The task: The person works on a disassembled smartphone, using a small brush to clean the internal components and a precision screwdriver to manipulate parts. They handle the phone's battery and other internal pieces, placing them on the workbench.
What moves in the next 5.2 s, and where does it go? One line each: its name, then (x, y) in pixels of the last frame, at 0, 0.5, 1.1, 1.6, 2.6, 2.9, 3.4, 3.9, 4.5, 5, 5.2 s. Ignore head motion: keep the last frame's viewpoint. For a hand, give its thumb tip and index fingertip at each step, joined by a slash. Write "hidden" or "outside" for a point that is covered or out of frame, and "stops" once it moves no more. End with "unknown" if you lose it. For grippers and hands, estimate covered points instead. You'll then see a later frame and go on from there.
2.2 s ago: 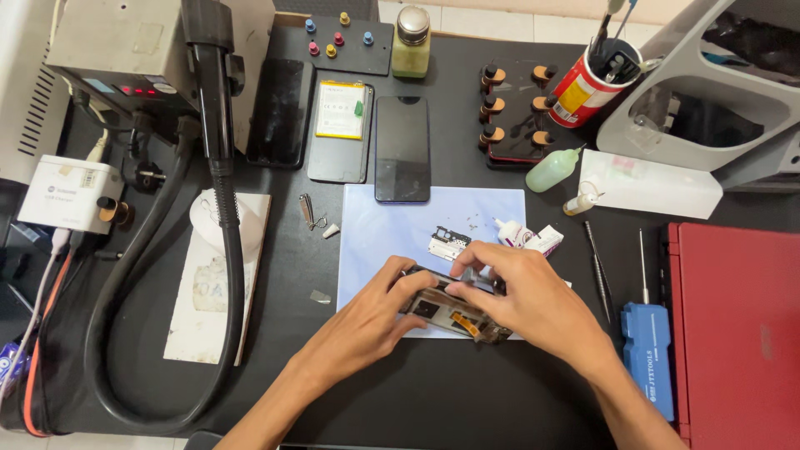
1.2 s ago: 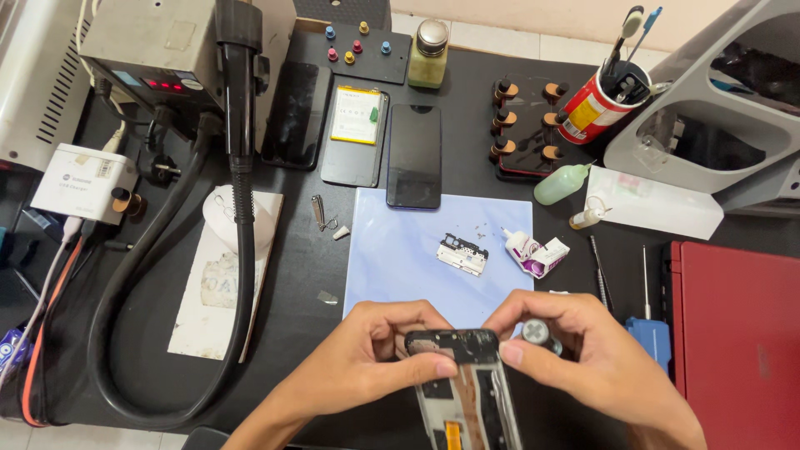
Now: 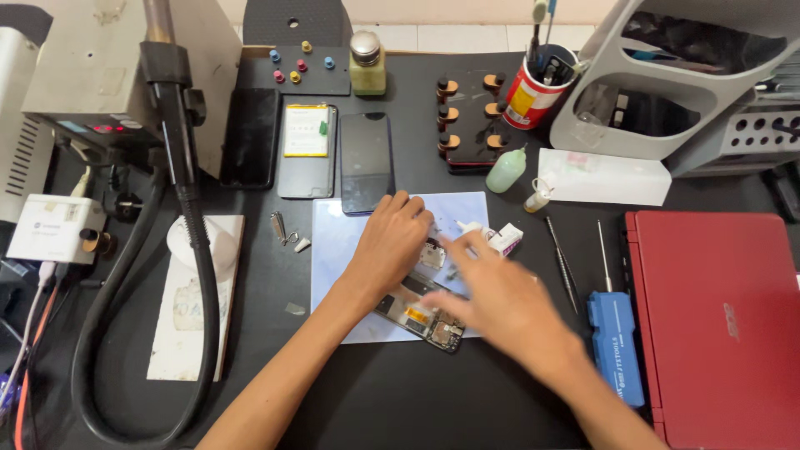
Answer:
disassembled smartphone frame: (419, 311) (419, 311) (419, 311) (419, 311) (419, 311) (419, 311) (419, 311) (419, 311) (419, 311) (419, 311) (402, 302)
black precision screwdriver with silver cap: hidden (596, 207) (502, 206) (440, 258) (432, 270) (434, 270) (436, 273) (435, 271) (432, 271) (426, 264) (392, 267)
left hand: (417, 234)/(423, 222) (423, 227)/(425, 224) (413, 232)/(411, 244) (379, 257)/(384, 270) (381, 266)/(387, 275) (389, 267)/(391, 278) (393, 274)/(394, 282) (382, 263)/(392, 274) (385, 262)/(388, 277) (340, 263)/(343, 247) (345, 306)/(343, 288)
right hand: (426, 304)/(444, 240) (565, 214)/(574, 176) (495, 226)/(496, 210) (452, 267)/(457, 247) (442, 281)/(446, 261) (443, 280)/(449, 257) (441, 280)/(452, 261) (447, 281)/(451, 260) (440, 281)/(450, 261) (439, 274)/(450, 242) (406, 276)/(409, 260)

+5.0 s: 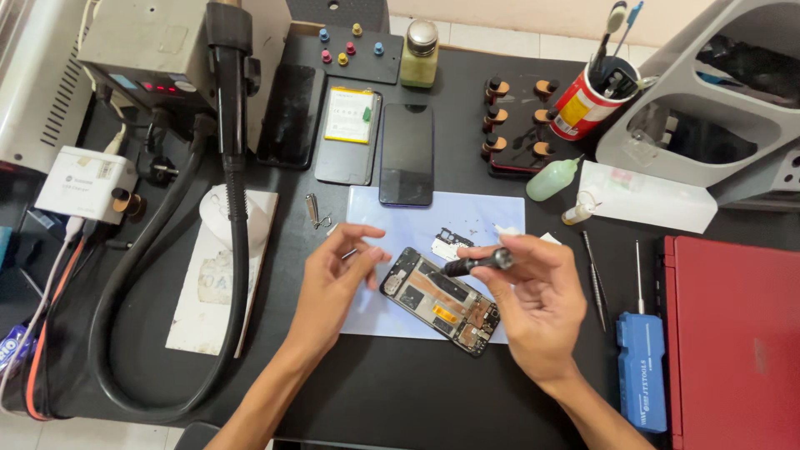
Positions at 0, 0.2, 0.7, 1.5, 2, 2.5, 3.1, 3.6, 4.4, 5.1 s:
disassembled smartphone frame: (441, 302) (433, 299) (427, 300) (426, 299) (427, 298) (426, 293) (427, 295) (437, 299) (439, 305) (429, 300)
black precision screwdriver with silver cap: (474, 264) (436, 263) (406, 260) (409, 258) (405, 259) (403, 266) (406, 267) (464, 237) (508, 230) (457, 273)
left hand: (379, 253)/(383, 237) (377, 298)/(377, 279) (366, 324)/(388, 278) (368, 324)/(390, 281) (367, 326)/(391, 280) (367, 327)/(390, 280) (368, 328)/(390, 280) (376, 323)/(388, 282) (411, 302)/(413, 284) (409, 298)/(407, 286)
right hand: (485, 275)/(503, 244) (448, 274)/(457, 257) (417, 270)/(418, 255) (410, 268)/(423, 251) (398, 265)/(411, 249) (397, 270)/(408, 258) (404, 274)/(411, 262) (472, 248)/(487, 237) (519, 234)/(543, 219) (480, 280)/(509, 261)

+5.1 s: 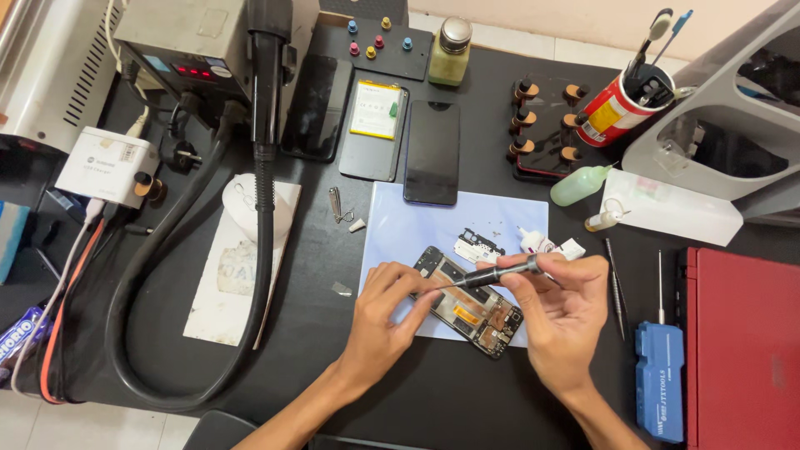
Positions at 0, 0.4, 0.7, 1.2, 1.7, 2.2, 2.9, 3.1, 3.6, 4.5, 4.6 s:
disassembled smartphone frame: (465, 304) (465, 304) (448, 295) (453, 296) (456, 296) (455, 296) (461, 295) (461, 303) (472, 309) stops
black precision screwdriver with silver cap: (489, 275) (463, 267) (438, 279) (431, 286) (430, 279) (431, 280) (417, 290) (464, 261) (530, 217) (504, 260) (505, 262)
left hand: (436, 298)/(435, 286) (422, 300)/(405, 253) (405, 276)/(387, 261) (413, 282)/(387, 266) (414, 281)/(389, 268) (414, 283)/(390, 267) (411, 284)/(393, 274) (413, 281)/(392, 270) (425, 273)/(443, 255) (453, 280)/(448, 276) (453, 280)/(449, 277)
right hand: (513, 284)/(544, 266) (481, 278)/(500, 264) (450, 290)/(451, 279) (419, 304)/(441, 282) (437, 293)/(441, 282) (434, 293)/(439, 284) (420, 305)/(422, 292) (481, 270)/(488, 259) (537, 226)/(550, 217) (522, 270)/(554, 255) (524, 271)/(556, 256)

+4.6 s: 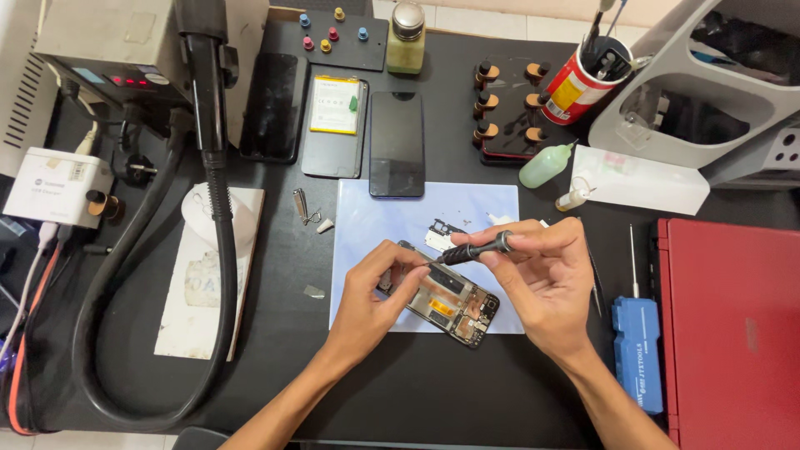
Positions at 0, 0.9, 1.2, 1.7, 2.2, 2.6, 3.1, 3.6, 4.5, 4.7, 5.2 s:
black precision screwdriver with silver cap: (470, 251) (452, 245) (432, 227) (425, 231) (425, 231) (429, 233) (417, 236) stops
left hand: (424, 273)/(419, 271) (416, 277)/(404, 240) (382, 286)/(395, 260) (381, 288)/(395, 262) (382, 289)/(396, 261) (377, 292)/(392, 267) (380, 291)/(406, 252) (378, 294)/(405, 255) stops
right hand: (490, 259)/(519, 242) (467, 254)/(487, 235) (442, 234)/(448, 220) (435, 239)/(440, 223) (430, 240)/(442, 225) (429, 239)/(439, 229) (424, 243)/(433, 229) (426, 241)/(433, 229) (425, 241)/(435, 231) (423, 240)/(435, 229) (427, 237)/(427, 231)

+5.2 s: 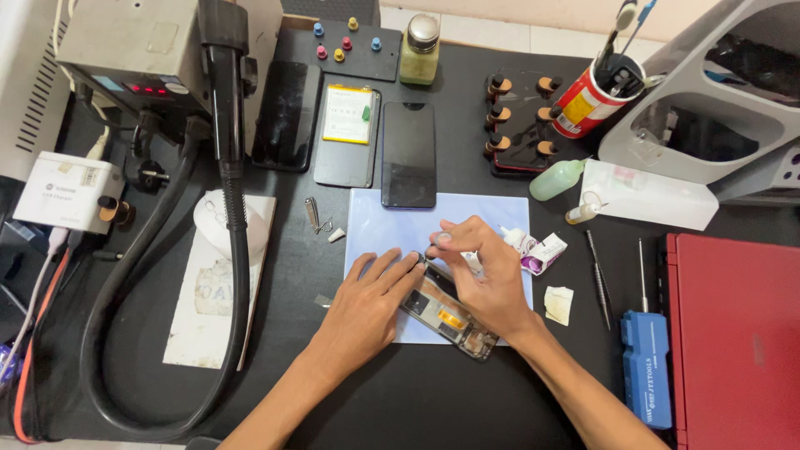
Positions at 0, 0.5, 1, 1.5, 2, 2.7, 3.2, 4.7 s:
black precision screwdriver with silver cap: (436, 246) (517, 201) (501, 205) (458, 249) (458, 255) (457, 262) (427, 265) (420, 264)
left hand: (390, 305)/(416, 269) (401, 298)/(421, 261) (422, 287)/(425, 259) (418, 281)/(410, 268) (412, 282)/(411, 274) (417, 281)/(408, 272) (404, 274)/(397, 267) (377, 292)/(395, 283)
right hand: (440, 249)/(441, 243) (532, 202)/(552, 188) (515, 209)/(532, 198) (481, 254)/(502, 236) (480, 260)/(504, 245) (479, 271)/(503, 255) (439, 276)/(454, 261) (419, 281)/(434, 262)

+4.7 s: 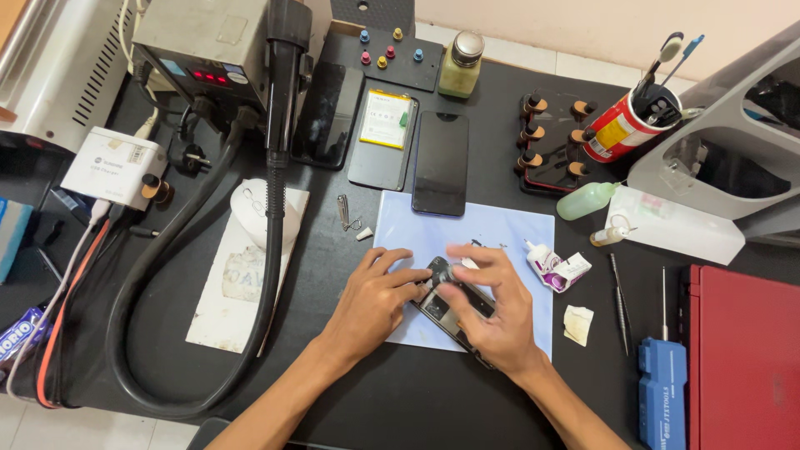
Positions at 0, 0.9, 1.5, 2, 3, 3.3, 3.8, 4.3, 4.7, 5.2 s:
black precision screwdriver with silver cap: (448, 274) (444, 287) (538, 234) (539, 233) (553, 236) (547, 236) (555, 231) (560, 233) (596, 244) (582, 250)
left hand: (399, 298)/(418, 291) (403, 302)/(420, 291) (433, 297)/(454, 271) (480, 284)/(501, 247) (477, 280)/(498, 246) (500, 267)/(506, 251) (493, 253)/(500, 245) (503, 255)/(505, 247) (503, 242)/(515, 252) (505, 244)/(516, 257)
right hand: (444, 291)/(463, 273) (443, 290)/(450, 284) (545, 240)/(565, 229) (547, 237)/(559, 227) (561, 237)/(586, 225) (558, 238)/(585, 222) (565, 233)/(593, 219) (570, 238)/(603, 224) (613, 254)/(675, 245) (592, 262)/(649, 252)

